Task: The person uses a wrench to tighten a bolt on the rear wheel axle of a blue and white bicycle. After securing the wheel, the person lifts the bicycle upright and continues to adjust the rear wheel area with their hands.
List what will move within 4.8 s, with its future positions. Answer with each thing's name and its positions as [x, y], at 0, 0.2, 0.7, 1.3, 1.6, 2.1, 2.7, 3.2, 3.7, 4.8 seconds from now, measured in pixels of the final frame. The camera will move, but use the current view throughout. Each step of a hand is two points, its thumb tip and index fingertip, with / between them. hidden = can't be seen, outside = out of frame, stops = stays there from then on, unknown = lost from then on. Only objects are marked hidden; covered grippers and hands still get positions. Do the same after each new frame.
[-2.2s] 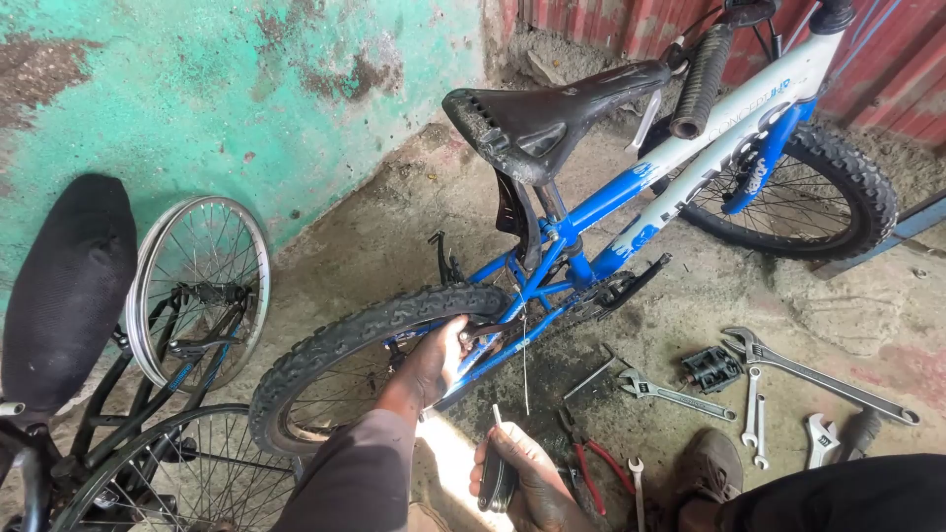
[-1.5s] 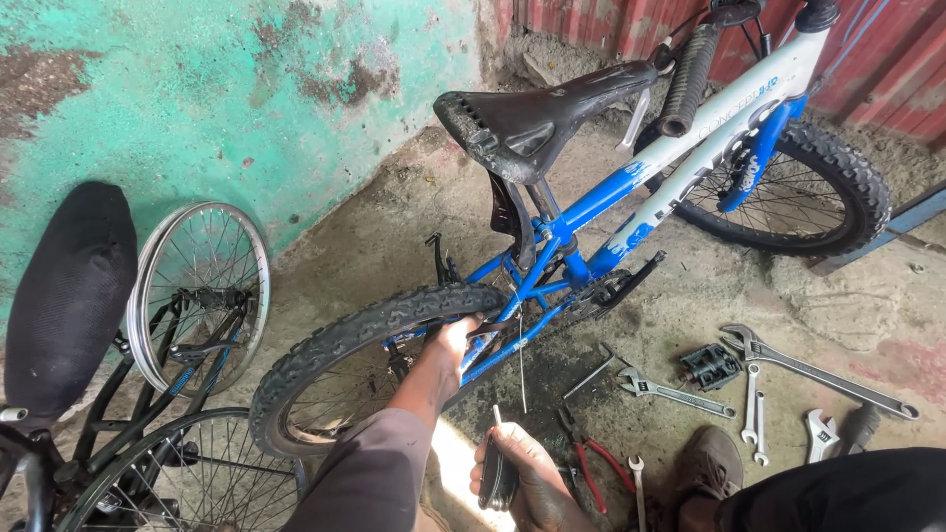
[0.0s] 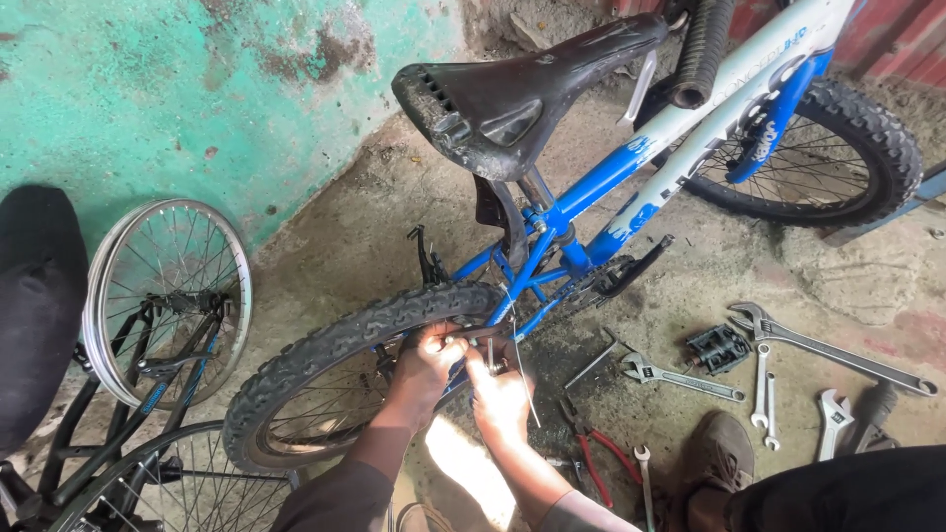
left hand: [459, 347]/[461, 334] [461, 347]/[455, 332] [460, 348]/[457, 334] [469, 349]/[458, 335] [465, 348]/[456, 331] [485, 347]/[472, 349] [490, 343]/[478, 344] [478, 342]/[467, 342] [485, 346]/[469, 348] [459, 323]/[460, 339]
right hand: [467, 351]/[477, 348] [471, 352]/[479, 344] [482, 354]/[480, 340] [491, 324]/[498, 300] [490, 320]/[496, 298] [497, 305]/[502, 299] [493, 309]/[495, 300] [499, 300]/[497, 297] [493, 302]/[497, 298] [492, 307]/[497, 301]

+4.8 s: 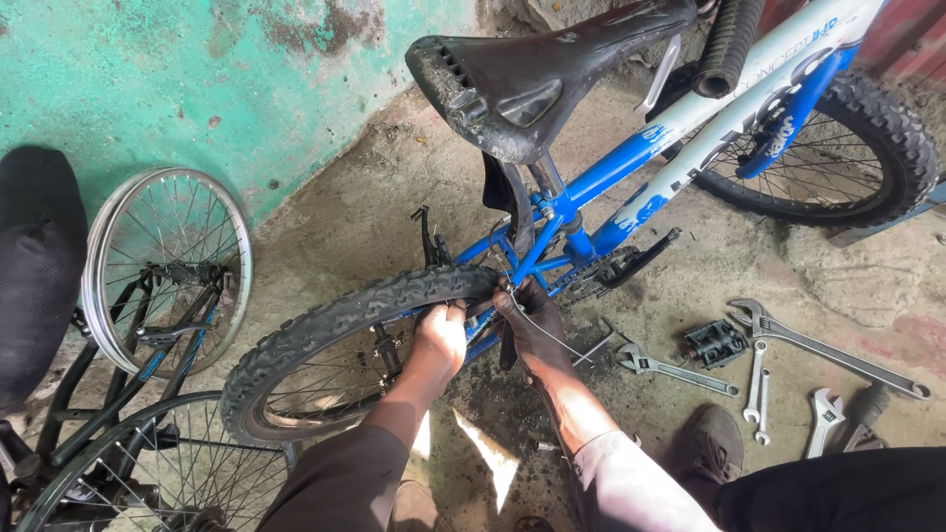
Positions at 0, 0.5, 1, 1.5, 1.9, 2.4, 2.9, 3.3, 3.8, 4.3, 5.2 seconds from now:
folding hex key multi-tool: [507, 347] [507, 347] [507, 346] [505, 347] [511, 341] [506, 361] [485, 413] [491, 379] [491, 371] [491, 364] [487, 364]
left hand: [461, 306]/[461, 323] [458, 306]/[461, 323] [458, 303]/[459, 319] [449, 305]/[464, 274] [456, 278]/[482, 226] [473, 294]/[484, 248] [505, 308]/[474, 244] [512, 295]/[475, 253] [511, 296]/[472, 253] [509, 296]/[475, 249] [511, 301]/[478, 246]
right hand: [495, 291]/[500, 286] [495, 292]/[499, 286] [494, 289]/[499, 285] [497, 285]/[501, 289] [499, 283]/[505, 289] [503, 299]/[503, 308] [486, 402]/[485, 380] [470, 375]/[480, 344] [474, 363]/[486, 339] [471, 360]/[488, 343] [468, 362]/[494, 341]

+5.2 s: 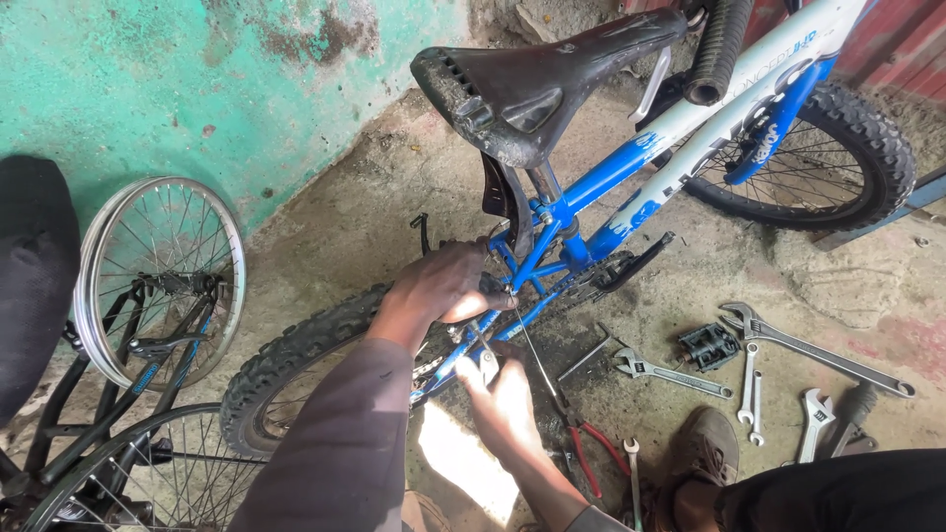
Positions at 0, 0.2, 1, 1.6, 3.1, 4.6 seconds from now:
folding hex key multi-tool: [489, 369] [493, 368] [485, 400] [490, 411] [498, 377] [496, 374]
right hand: [471, 368]/[496, 347] [476, 379]/[487, 374] [486, 373]/[480, 403] [490, 368]/[486, 409] [490, 388]/[498, 356] [470, 392]/[507, 369]

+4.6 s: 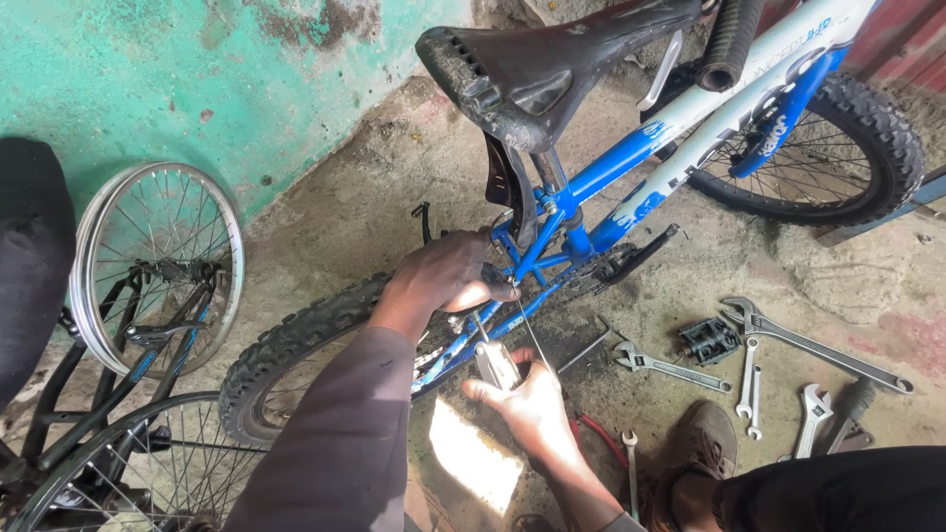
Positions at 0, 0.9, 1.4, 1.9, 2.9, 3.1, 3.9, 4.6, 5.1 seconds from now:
right hand: [470, 384]/[507, 362] [477, 388]/[527, 354] [495, 372]/[492, 363] [508, 360]/[486, 370] [497, 348]/[484, 363] [496, 343]/[485, 362] [511, 337]/[489, 361] [481, 365]/[490, 336] [478, 361]/[490, 331]

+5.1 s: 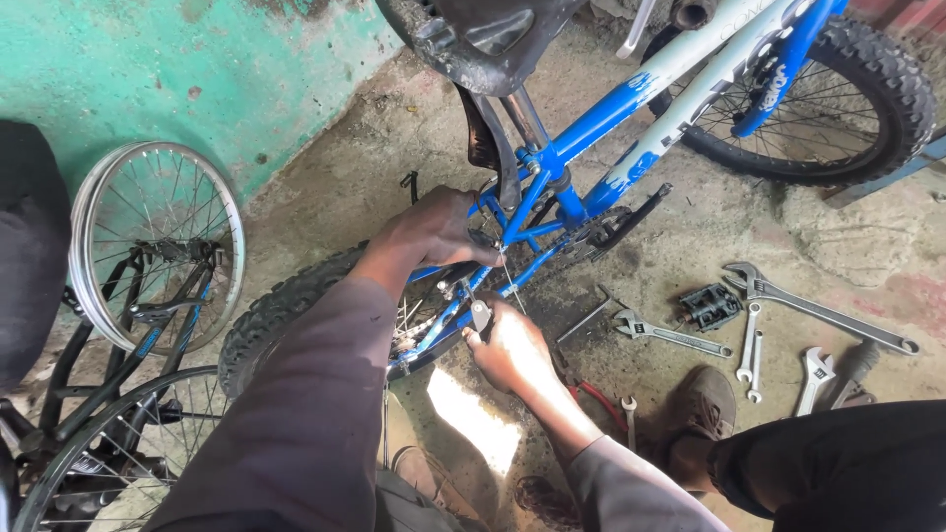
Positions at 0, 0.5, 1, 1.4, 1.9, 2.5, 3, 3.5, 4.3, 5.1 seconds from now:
folding hex key multi-tool: [480, 319] [475, 327] [476, 324] [476, 323] [483, 316] [479, 315] [472, 306] [477, 297] [460, 354] [455, 345]
blue and white bicycle: [559, 179] [557, 176] [556, 178] [556, 181] [555, 180] [559, 173] [537, 176] [542, 174] [548, 178] [555, 180]
left hand: [507, 266]/[465, 202] [508, 275]/[463, 202] [504, 265]/[465, 202] [504, 264]/[463, 200] [501, 257]/[463, 197] [483, 264]/[469, 207] [431, 275]/[442, 290] [431, 272]/[447, 287] [449, 263]/[446, 290] [445, 259]/[455, 289]
right hand: [464, 331]/[478, 303] [455, 335]/[475, 302] [456, 329]/[479, 300] [468, 328]/[480, 315] [473, 335]/[475, 319] [469, 331]/[482, 303] [466, 331]/[478, 310] [483, 321]/[495, 314] [448, 361]/[451, 349] [478, 304]/[454, 311]

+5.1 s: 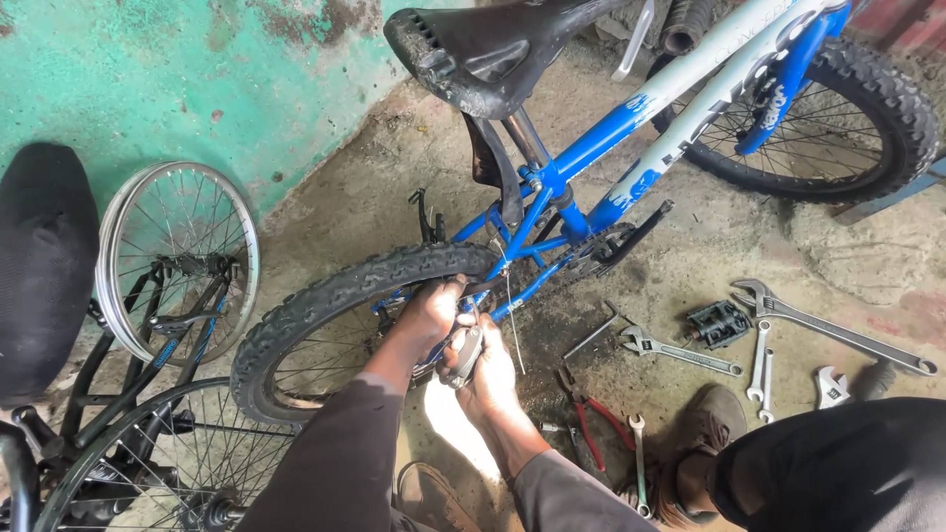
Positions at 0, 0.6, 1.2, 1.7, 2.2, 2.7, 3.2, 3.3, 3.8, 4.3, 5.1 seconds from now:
folding hex key multi-tool: [466, 353] [464, 351] [463, 357] [463, 360] [479, 330] [483, 337] [489, 332] [490, 355] [486, 329] [489, 351] [491, 348]
right hand: [488, 314]/[465, 321] [488, 310]/[468, 330] [483, 323]/[456, 327] [455, 329]/[457, 336] [458, 335]/[473, 334] [470, 349]/[470, 328] [476, 335]/[472, 315] [483, 330]/[473, 309] [475, 326]/[469, 307] [486, 321]/[472, 303] [496, 316]/[475, 312]

